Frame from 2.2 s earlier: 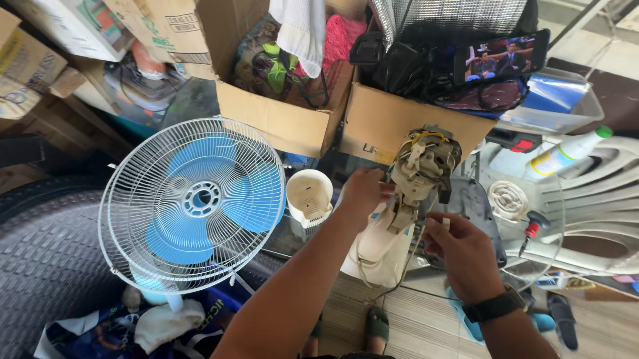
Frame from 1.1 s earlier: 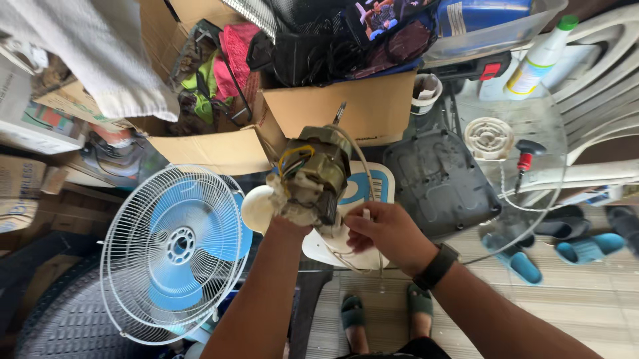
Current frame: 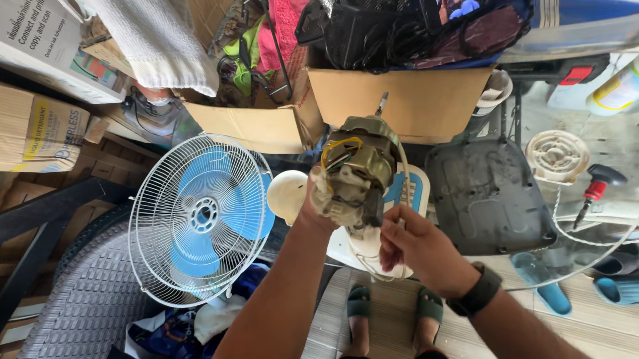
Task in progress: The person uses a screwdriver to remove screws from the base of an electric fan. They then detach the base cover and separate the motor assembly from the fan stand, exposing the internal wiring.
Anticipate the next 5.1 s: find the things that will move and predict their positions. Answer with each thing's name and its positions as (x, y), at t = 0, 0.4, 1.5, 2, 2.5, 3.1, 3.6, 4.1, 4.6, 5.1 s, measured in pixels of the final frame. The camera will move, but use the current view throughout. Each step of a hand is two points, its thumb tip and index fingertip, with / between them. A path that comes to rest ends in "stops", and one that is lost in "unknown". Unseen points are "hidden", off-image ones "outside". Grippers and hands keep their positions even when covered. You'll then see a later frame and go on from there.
metal fan motor assembly with yellow wires: (356, 172) (370, 170) (430, 145) hidden hidden (330, 152) (344, 148) (353, 143) (318, 126) (309, 109)
bolt with white plastic knob: (400, 223) hidden hidden hidden hidden (413, 206) (456, 207) (482, 201) (499, 193) (508, 184)
left hand: (342, 160)/(359, 146) (365, 160)/(362, 128) (386, 123)/(403, 120) unknown
right hand: (384, 222)/(384, 227) (391, 218)/(393, 218) (405, 232)/(408, 199) unknown

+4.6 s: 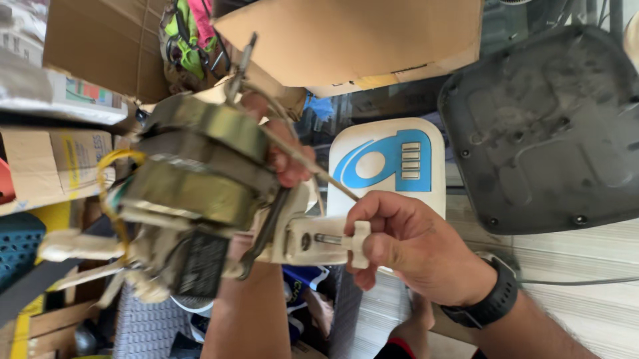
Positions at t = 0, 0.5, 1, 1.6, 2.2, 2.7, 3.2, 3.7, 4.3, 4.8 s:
metal fan motor assembly with yellow wires: (195, 194) (173, 188) (169, 161) (144, 147) (185, 195) (148, 218) (140, 221) (146, 214) (113, 236) (108, 243)
bolt with white plastic knob: (356, 244) (390, 223) (378, 202) (343, 213) (283, 259) (310, 264) (317, 256) (323, 250) hidden hidden
left hand: (244, 122)/(256, 99) (237, 133)/(245, 114) (245, 131)/(252, 115) (243, 130)/(251, 115) (221, 159)/(233, 142) (227, 169)/(237, 151) (232, 161)/(238, 142) (219, 150)/(234, 135) (207, 188)/(223, 166) (237, 212)/(230, 176)
right hand: (375, 245)/(352, 234) (398, 244)/(382, 223) (379, 226)/(372, 202) (353, 241)/(342, 217) (290, 279)/(288, 258) (296, 265)/(296, 241) (297, 256)/(294, 250) (328, 233)/(317, 220) (286, 234)/(277, 217) (296, 229)/(292, 215)

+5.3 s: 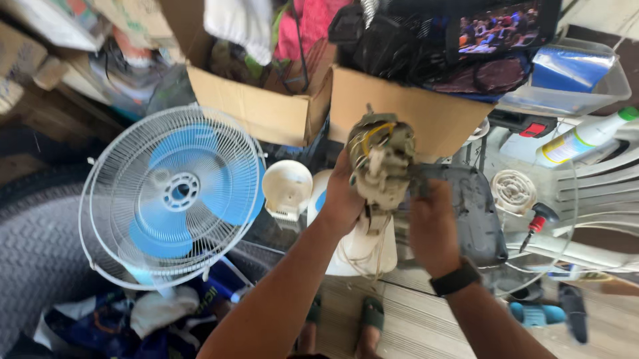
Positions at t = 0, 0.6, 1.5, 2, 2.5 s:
bolt with white plastic knob: hidden hidden (339, 232) (358, 220) hidden
left hand: (378, 177)/(369, 149) (332, 204)/(341, 207) (330, 217)/(350, 229) (358, 230)/(350, 233) (369, 214)/(363, 221)
right hand: (419, 207)/(418, 196) (418, 264)/(420, 248) (346, 264)/(346, 245) (432, 229)/(434, 218) (399, 214)/(403, 222)

